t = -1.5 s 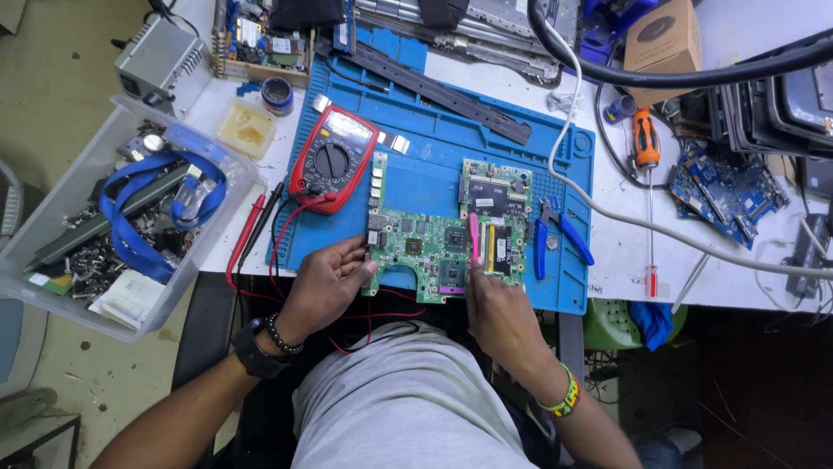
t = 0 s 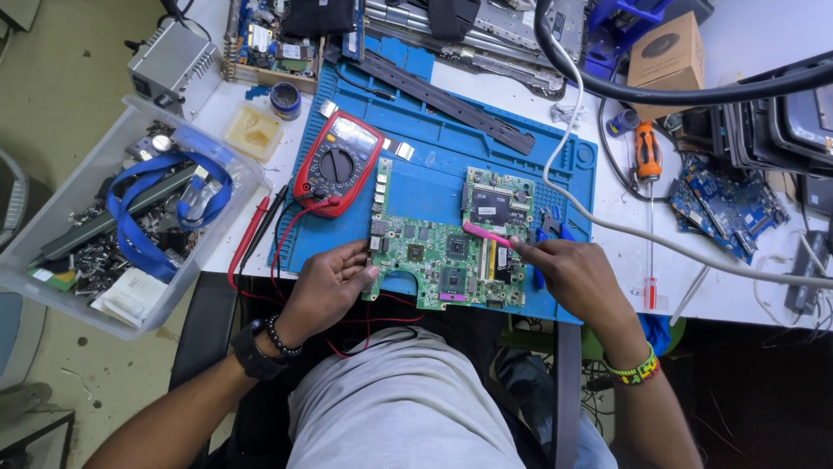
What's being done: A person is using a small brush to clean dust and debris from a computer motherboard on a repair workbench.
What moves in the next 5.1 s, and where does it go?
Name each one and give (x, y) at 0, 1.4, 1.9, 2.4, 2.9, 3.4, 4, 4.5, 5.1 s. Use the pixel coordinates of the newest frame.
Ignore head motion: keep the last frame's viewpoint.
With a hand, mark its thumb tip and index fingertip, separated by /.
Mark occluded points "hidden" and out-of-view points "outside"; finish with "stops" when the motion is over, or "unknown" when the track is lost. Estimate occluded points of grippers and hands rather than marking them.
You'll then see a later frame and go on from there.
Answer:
pink toothbrush: (492, 237) (476, 212) (481, 210) (508, 181) (506, 179) (509, 176) (527, 211) (530, 223) (527, 230)
right hand: (540, 257)/(513, 247) (479, 246)/(475, 237) (493, 245)/(483, 234) (537, 192)/(529, 191) (535, 186)/(525, 188) (538, 183)/(528, 188) (560, 215)/(549, 217) (562, 229)/(549, 227) (562, 238)/(548, 234)

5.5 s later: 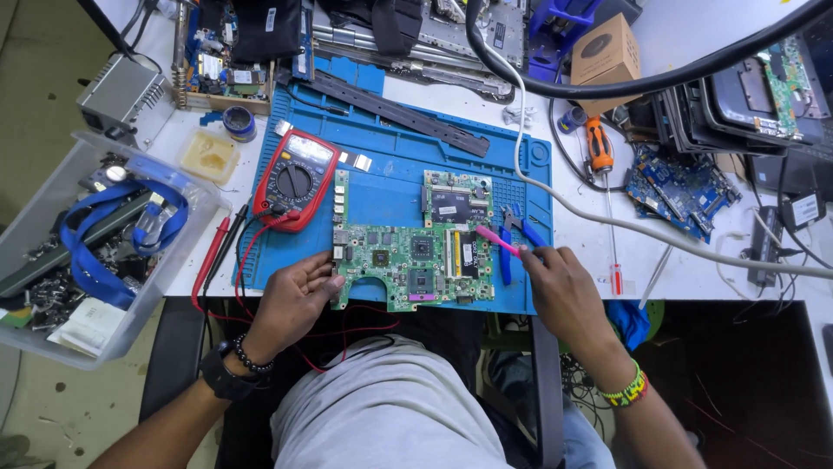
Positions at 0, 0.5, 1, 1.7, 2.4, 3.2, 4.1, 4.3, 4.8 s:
pink toothbrush: (502, 244) (494, 254) (493, 256) (493, 262) (488, 277) (494, 282) (496, 304) (497, 308) (492, 293)
right hand: (537, 273)/(522, 260) (498, 301)/(502, 276) (496, 300)/(501, 281) (496, 306)/(502, 283) (509, 329)/(495, 294) (492, 322)/(499, 302) (504, 350)/(502, 320) (515, 364)/(505, 326) (489, 334)/(496, 308)

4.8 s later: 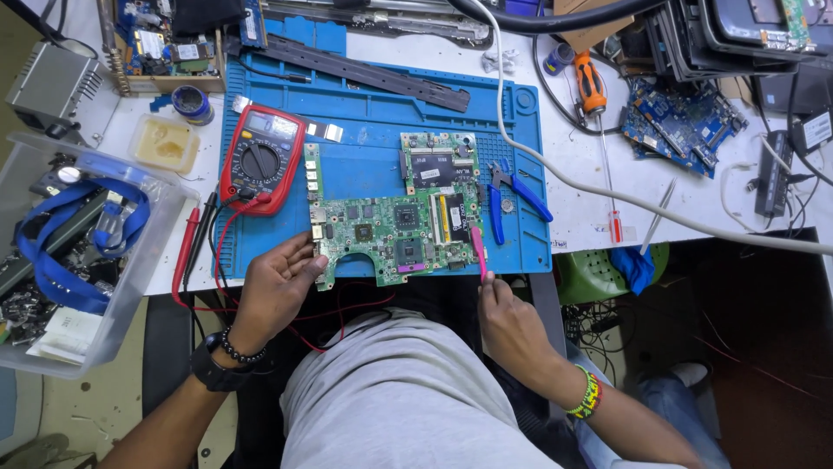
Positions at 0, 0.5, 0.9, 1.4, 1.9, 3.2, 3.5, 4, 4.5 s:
pink toothbrush: (482, 257) (473, 267) (476, 254) (502, 259) (488, 252) (481, 256) (474, 259) (478, 258) (494, 254)
right hand: (482, 298)/(487, 271) (478, 311)/(480, 285) (481, 293)/(482, 274) (543, 272)/(525, 261) (530, 252)/(509, 248) (520, 253)/(504, 254) (511, 255)/(496, 256) (514, 255)/(498, 257) (531, 245)/(516, 251)

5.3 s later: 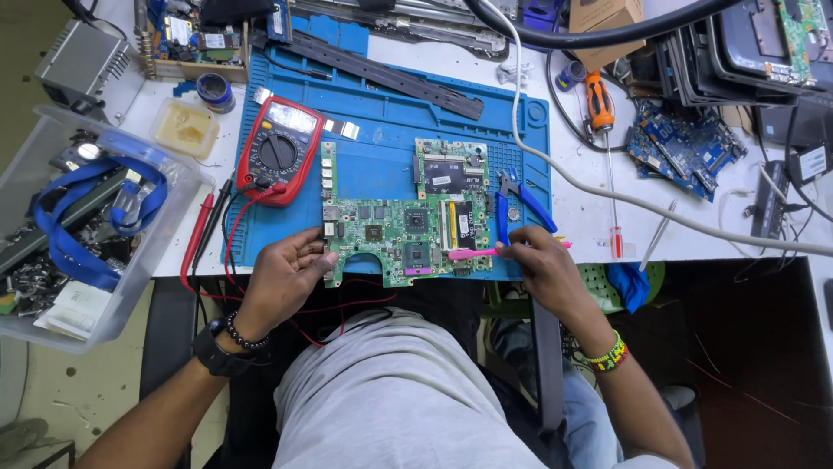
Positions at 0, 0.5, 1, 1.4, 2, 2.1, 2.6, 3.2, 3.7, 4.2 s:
pink toothbrush: (479, 253) (468, 257) (471, 264) (444, 285) (440, 272) (442, 289) (458, 296) (417, 322) (411, 293) (439, 287)
right hand: (516, 253)/(503, 256) (503, 258)/(494, 261) (503, 284)/(495, 280) (453, 325)/(457, 312) (444, 313)/(445, 298) (447, 333)/(450, 312) (472, 338)/(469, 317) (440, 359)/(435, 345) (422, 336)/(422, 312) (465, 309)/(465, 305)

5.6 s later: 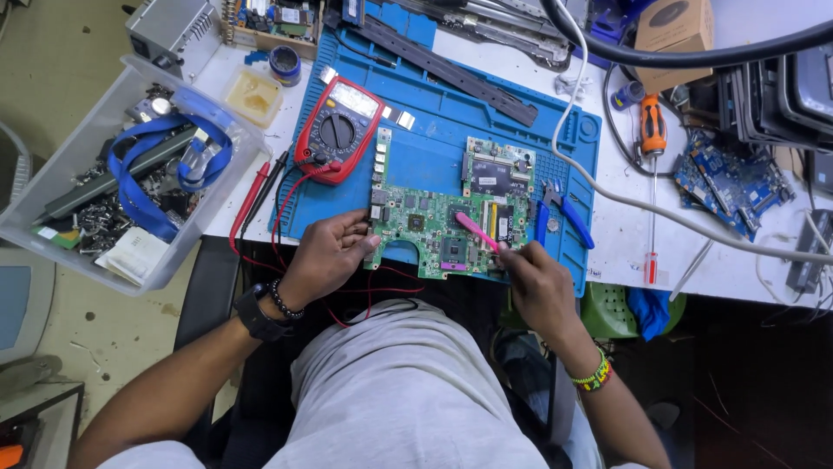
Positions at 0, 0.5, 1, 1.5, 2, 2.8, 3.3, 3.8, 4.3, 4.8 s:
pink toothbrush: (480, 233) (471, 234) (471, 243) (463, 235) (471, 211) (488, 206) (458, 216) (420, 228) (416, 242) (414, 245)
left hand: (376, 236)/(367, 206) (375, 237)/(367, 208) (378, 236)/(367, 207) (375, 236)/(368, 207) (374, 236)/(367, 206) (375, 237)/(368, 207) (373, 236)/(367, 207) (375, 234)/(367, 207) (367, 210)/(371, 210) (370, 210)/(374, 206)
right hand: (511, 263)/(497, 255) (502, 260)/(490, 253) (509, 259)/(497, 262) (500, 255)/(488, 257) (502, 232)/(493, 233) (515, 230)/(508, 230) (488, 245)/(481, 240) (456, 257)/(442, 247) (453, 268)/(441, 261) (454, 269)/(442, 260)

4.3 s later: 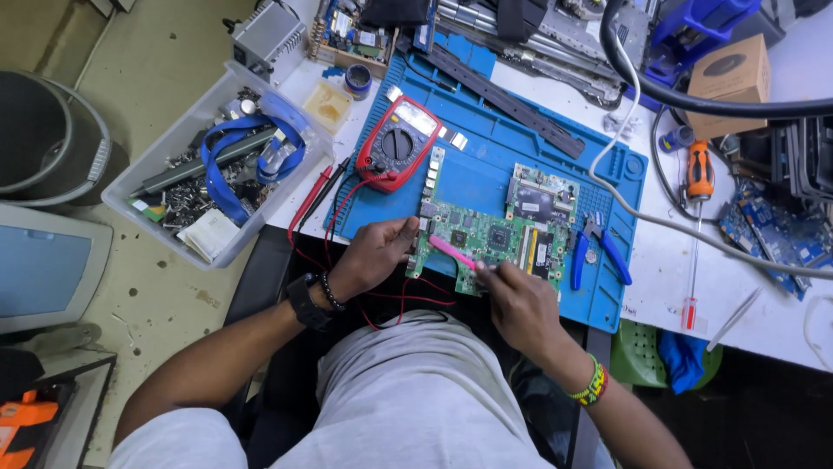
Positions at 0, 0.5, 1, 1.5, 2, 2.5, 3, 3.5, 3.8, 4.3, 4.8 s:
pink toothbrush: (457, 255) (454, 258) (451, 262) (443, 285) (465, 257) (461, 242) (463, 223) (464, 211) (459, 206) (442, 201) (450, 202)
left hand: (417, 219)/(417, 221) (422, 218)/(422, 216) (416, 223)/(415, 222) (417, 222)/(416, 224) (423, 219)/(421, 220) (423, 216)/(422, 216) (423, 218)/(422, 219) (427, 218)/(422, 218) (428, 238)/(416, 216) stops
right hand: (490, 284)/(479, 277) (491, 285)/(480, 276) (486, 293)/(478, 278) (482, 310)/(469, 299) (501, 269)/(497, 260) (496, 252)/(490, 249) (502, 228)/(493, 227) (502, 233)/(491, 230) (495, 219)/(484, 221) (478, 213)/(472, 219) (487, 214)/(478, 218)

